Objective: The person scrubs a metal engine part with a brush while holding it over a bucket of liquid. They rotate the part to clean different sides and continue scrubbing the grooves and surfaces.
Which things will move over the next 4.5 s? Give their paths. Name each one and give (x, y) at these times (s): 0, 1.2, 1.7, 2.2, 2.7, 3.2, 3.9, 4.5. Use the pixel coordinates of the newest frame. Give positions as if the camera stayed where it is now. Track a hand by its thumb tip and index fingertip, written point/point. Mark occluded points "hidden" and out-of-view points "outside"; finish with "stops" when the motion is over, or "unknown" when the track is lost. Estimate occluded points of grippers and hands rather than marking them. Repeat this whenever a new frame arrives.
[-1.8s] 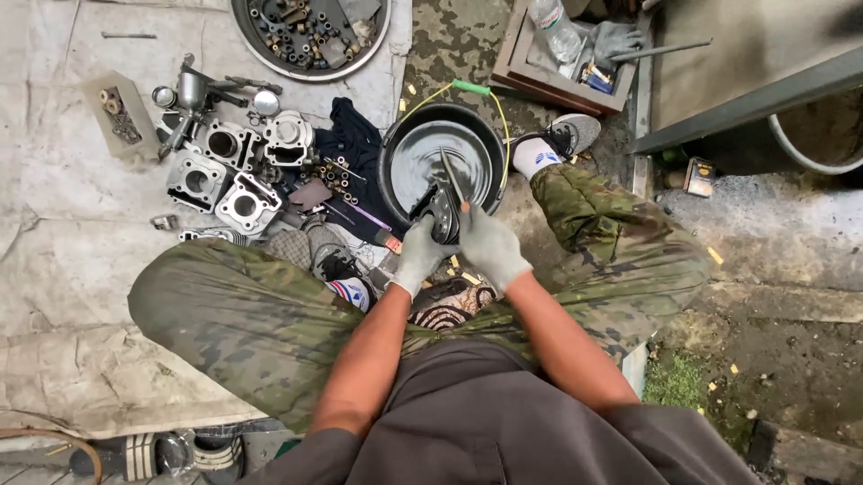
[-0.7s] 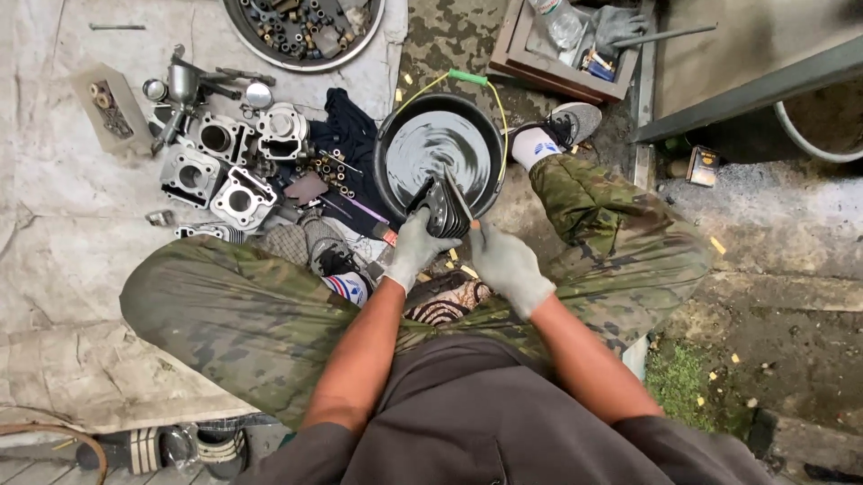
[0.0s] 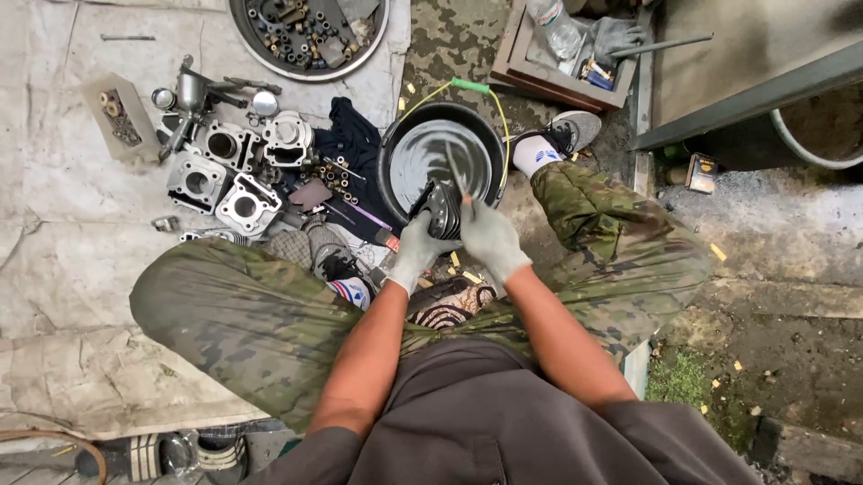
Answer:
wire brush with orange handle: (457, 175) (463, 184) (455, 185) (454, 179) (456, 172) (453, 168) (460, 197) (456, 169)
right hand: (461, 203)/(465, 209) (471, 219)/(472, 206) (463, 221)/(467, 209) (455, 217)/(461, 208) (463, 196)/(468, 197) (459, 205)/(461, 200) (468, 231)/(474, 222) (463, 203)/(467, 195)

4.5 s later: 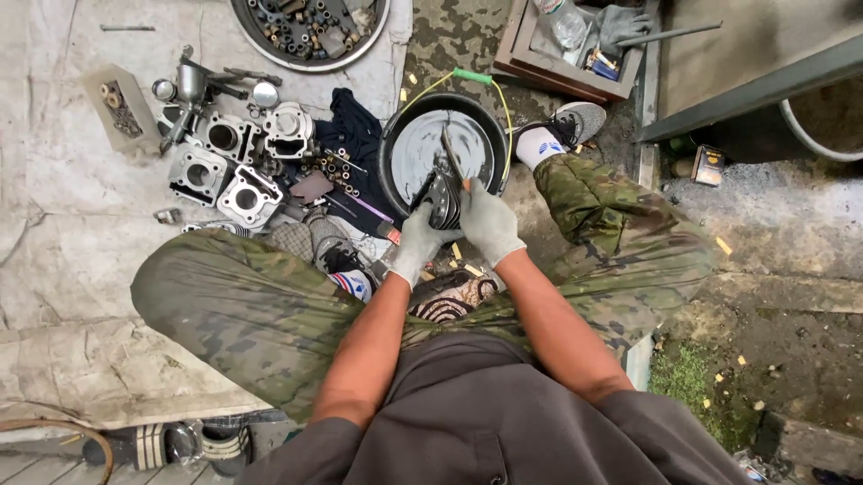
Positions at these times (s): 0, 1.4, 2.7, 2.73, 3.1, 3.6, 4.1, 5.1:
wire brush with orange handle: (456, 160) (463, 155) (458, 187) (460, 192) (454, 178) (457, 187) (456, 185) (451, 170)
right hand: (463, 195)/(467, 187) (462, 182)/(468, 176) (466, 226)/(470, 214) (465, 227)/(471, 214) (455, 216)/(461, 205) (461, 225)/(466, 214) (463, 220)/(472, 215) (453, 205)/(461, 200)

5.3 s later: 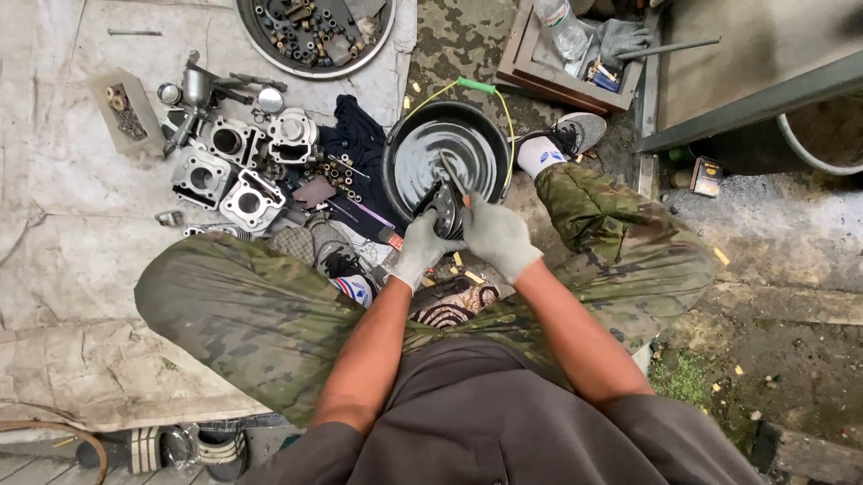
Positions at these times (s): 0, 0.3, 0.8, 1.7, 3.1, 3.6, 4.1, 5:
wire brush with orange handle: (454, 178) (457, 168) (455, 174) (453, 177) (462, 193) (467, 199) (464, 196) (460, 187)
right hand: (455, 216)/(463, 205) (463, 199)/(471, 196) (456, 208)/(463, 199) (454, 214)/(462, 207) (467, 226)/(473, 223) (471, 232)/(477, 225) (468, 231)/(471, 220) (460, 223)/(466, 210)

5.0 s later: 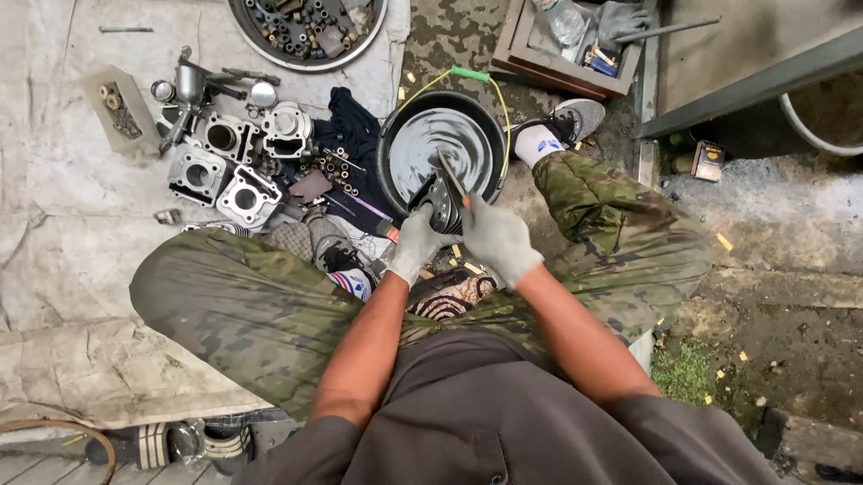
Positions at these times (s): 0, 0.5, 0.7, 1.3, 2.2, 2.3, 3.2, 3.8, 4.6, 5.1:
wire brush with orange handle: (454, 179) (452, 166) (458, 191) (484, 178) (473, 185) (478, 187) (476, 199) (466, 207) (452, 183) (456, 190)
left hand: (465, 240)/(439, 221) (462, 239)/(439, 218) (461, 239)/(437, 219) (461, 244)/(432, 219) (436, 209)/(421, 216) (435, 207)/(421, 216) (430, 201)/(418, 210) (427, 202)/(415, 207) (420, 185)/(413, 199) (419, 182)/(418, 203)
right hand: (455, 216)/(461, 202) (453, 202)/(461, 190) (462, 224)/(469, 220) (492, 196)/(497, 198) (485, 205)/(486, 201) (477, 218)/(482, 216) (489, 235)/(494, 219) (479, 248)/(484, 239) (464, 222)/(475, 224) (465, 230)/(474, 231)

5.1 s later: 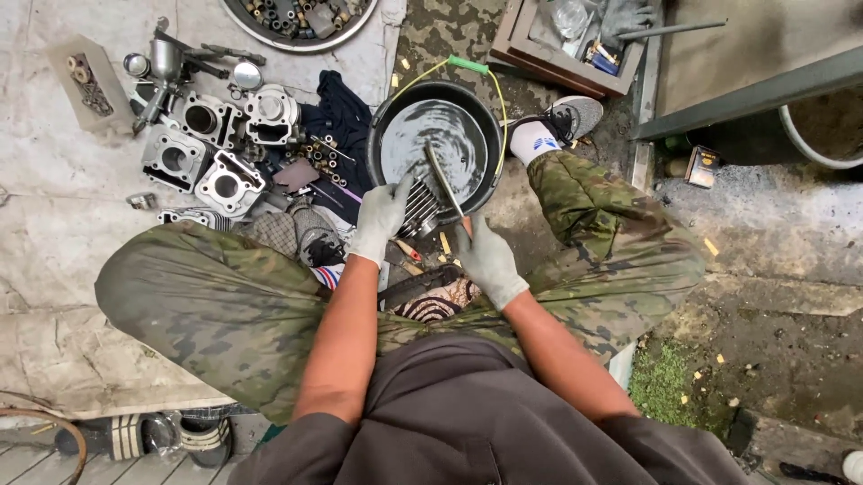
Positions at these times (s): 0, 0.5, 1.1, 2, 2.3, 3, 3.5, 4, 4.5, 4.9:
wire brush with orange handle: (448, 189) (449, 174) (452, 194) (459, 192) (456, 196) (461, 188) (456, 192) (438, 209) (447, 195) (448, 196)
left hand: (410, 179)/(408, 200) (418, 184)/(409, 200) (428, 198)/(408, 205) (426, 201)/(407, 204) (425, 201)/(407, 206) (424, 199)/(402, 207) (427, 191)/(406, 205) (412, 184)/(404, 205) stops
right hand: (456, 230)/(465, 231) (453, 219)/(463, 223) (452, 236)/(462, 244) (463, 230)/(472, 238) (462, 232)/(473, 239) (472, 227)/(472, 228) (463, 226)/(468, 236) (451, 248)/(458, 259) (459, 237)/(463, 226) (454, 239)/(455, 218)

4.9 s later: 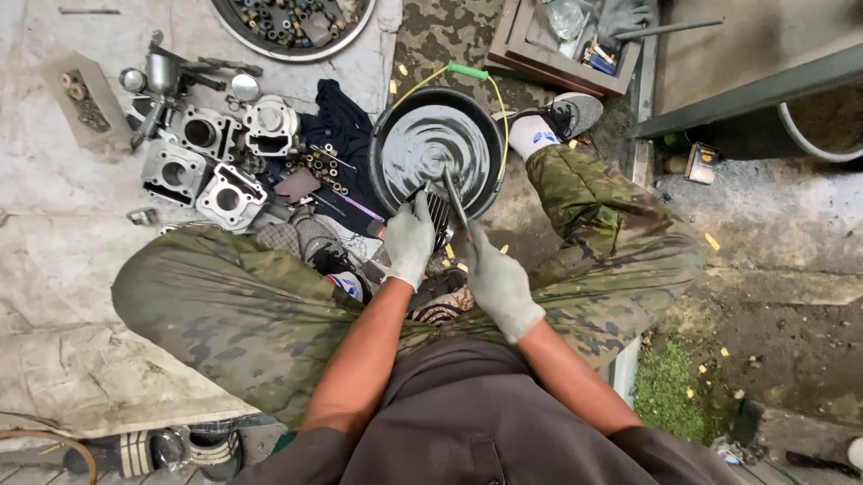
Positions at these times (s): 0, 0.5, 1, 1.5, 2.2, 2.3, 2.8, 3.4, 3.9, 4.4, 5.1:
wire brush with orange handle: (457, 206) (454, 179) (458, 167) (444, 196) (449, 171) (444, 196) (456, 186) (459, 177) (458, 198) (458, 178) (455, 193)
right hand: (464, 249)/(464, 228) (453, 221)/(456, 199) (459, 205)/(460, 187) (446, 234)/(444, 214) (452, 214)/(454, 191) (446, 240)/(446, 215) (458, 234)/(460, 209) (463, 224)/(466, 201) (461, 244)/(462, 221) (461, 219)/(463, 198) (458, 238)/(458, 216)

